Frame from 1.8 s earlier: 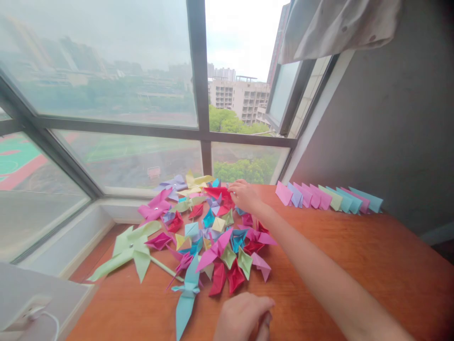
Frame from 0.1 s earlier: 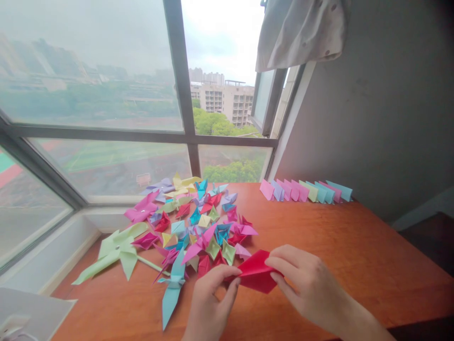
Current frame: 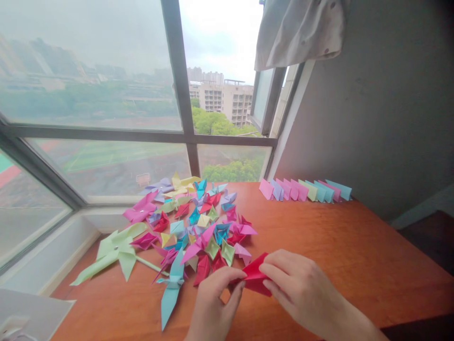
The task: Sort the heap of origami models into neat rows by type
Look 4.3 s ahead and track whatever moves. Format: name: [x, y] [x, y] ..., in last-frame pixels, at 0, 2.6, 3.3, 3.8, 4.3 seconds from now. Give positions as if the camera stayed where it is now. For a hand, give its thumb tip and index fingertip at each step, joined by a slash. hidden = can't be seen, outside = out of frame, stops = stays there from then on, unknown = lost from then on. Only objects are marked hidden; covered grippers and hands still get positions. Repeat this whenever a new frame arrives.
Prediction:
red folded paper model: [256, 274] [337, 186] stops
right hand: [268, 279]/[265, 282] [345, 194]/[344, 196] [286, 230]/[282, 219] [251, 228]/[246, 220] [253, 224]/[247, 222]

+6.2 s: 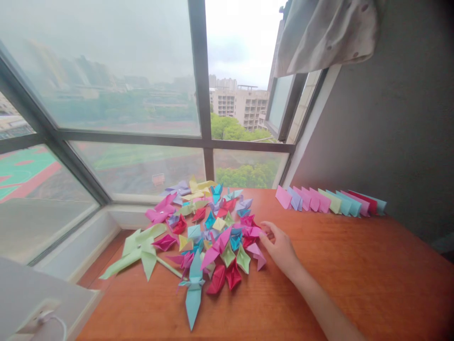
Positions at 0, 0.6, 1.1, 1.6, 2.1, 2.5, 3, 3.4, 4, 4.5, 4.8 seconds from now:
pink origami crane: [252, 231] [272, 224] [281, 230] [289, 259] [286, 292] [286, 293] [291, 272] [294, 270] [293, 272] [303, 231] [294, 214]
right hand: [261, 232]/[259, 227] [288, 228]/[285, 222] [298, 231]/[295, 224] [311, 278]/[301, 268] outside [300, 288]/[292, 267] [303, 265]/[298, 263] [305, 250]/[302, 251] [317, 288]/[309, 278] [309, 237]/[310, 245] [301, 218]/[302, 223]

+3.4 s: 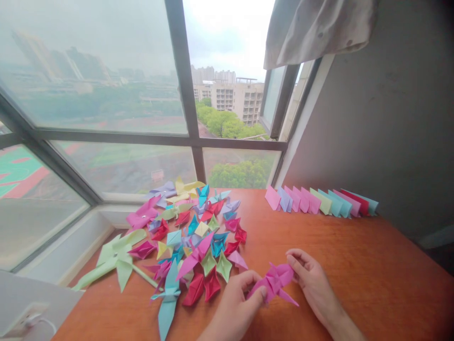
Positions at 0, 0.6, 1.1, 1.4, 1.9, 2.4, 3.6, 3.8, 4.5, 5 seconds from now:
pink origami crane: [274, 282] [269, 287] [289, 236] [282, 217] stops
pink origami crane: [196, 255] [196, 255] [196, 255] [196, 255] [196, 255] [196, 255] [193, 259] [196, 259] [245, 322] [248, 332]
left hand: [270, 291]/[268, 300] [260, 292]/[255, 303] [260, 321]/[263, 330] [261, 328]/outside [260, 331]/[264, 340] [260, 334]/[265, 340] [218, 334]/outside [218, 335]/outside outside/[242, 324] [242, 340]/outside
right hand: [288, 259]/[286, 258] [295, 302]/[290, 289] [294, 243]/[296, 250] [289, 221]/[290, 226] [291, 232]/[292, 239] [294, 240]/[294, 248] [202, 259]/[200, 249] [208, 254]/[202, 256] outside [263, 335]/[262, 305]

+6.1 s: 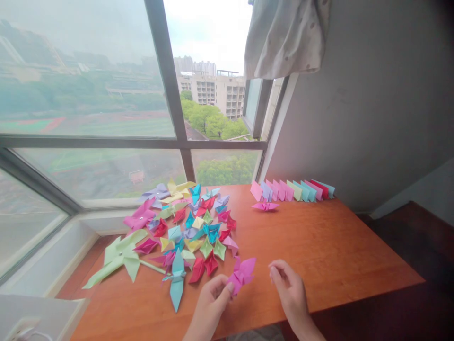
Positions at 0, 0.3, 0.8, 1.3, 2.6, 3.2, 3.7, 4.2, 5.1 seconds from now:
pink origami crane: [241, 275] [250, 269] [287, 212] [281, 205] stops
light blue origami crane: [177, 277] [177, 277] [177, 277] [177, 277] [177, 277] [177, 277] [177, 278] [180, 284] [233, 304]
left hand: [236, 284]/[234, 296] [242, 284]/[239, 299] [239, 289]/[237, 303] [239, 289]/[236, 305] [198, 296]/[200, 297] [177, 294]/[171, 307] [178, 290]/[172, 299] [180, 301]/[174, 315] [229, 315]/[228, 323]
right hand: [268, 271]/[266, 272] [259, 277]/[257, 283] [292, 217]/[292, 219] [286, 210]/[286, 212] [269, 245]/[269, 249] [267, 247]/[268, 252] [268, 248]/[268, 252] [266, 248]/[265, 251] [241, 294]/[241, 288]

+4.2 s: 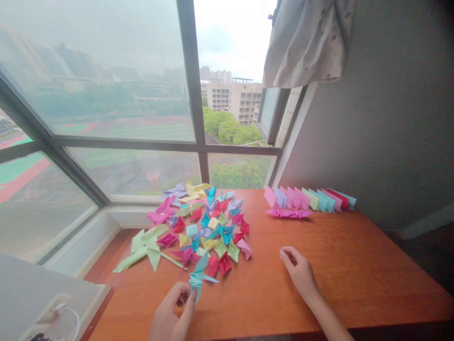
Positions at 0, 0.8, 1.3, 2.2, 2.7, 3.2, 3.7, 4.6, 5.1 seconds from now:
light blue origami crane: [198, 277] [249, 303] [241, 306] [250, 286] [320, 227] [318, 214] stops
left hand: [198, 293]/[192, 306] [244, 312]/[243, 322] [239, 311]/[239, 317] [247, 303]/[238, 318] [247, 301]/[242, 319] unknown
right hand: [280, 253]/[279, 257] [256, 294]/[255, 289] [275, 277]/[272, 277] [257, 294]/[257, 302] [323, 236]/[325, 241] [318, 219]/[318, 223] [317, 222]/[316, 224] [278, 247]/[278, 251] [278, 246]/[277, 250]

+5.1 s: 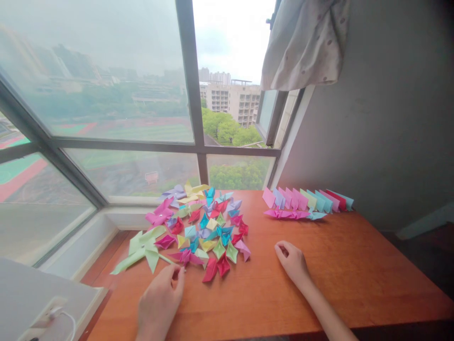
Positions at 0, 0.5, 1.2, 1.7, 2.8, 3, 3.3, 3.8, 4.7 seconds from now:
pink origami crane: [186, 257] [190, 256] [250, 276] [247, 292] [249, 283] [251, 282] [287, 251] [332, 224] [333, 218]
left hand: [180, 272]/[179, 274] [183, 274]/[184, 277] [239, 303]/[239, 294] [240, 298]/[239, 308] [243, 288]/[238, 304] [247, 290]/[242, 305] [248, 295]/[244, 309] stops
right hand: [276, 247]/[276, 251] [276, 246]/[274, 250] [253, 279]/[250, 278] [254, 293]/[250, 290] [259, 299]/[260, 301] [257, 295]/[257, 298] [297, 259]/[296, 260] [338, 228]/[338, 228] [331, 222]/[335, 221]

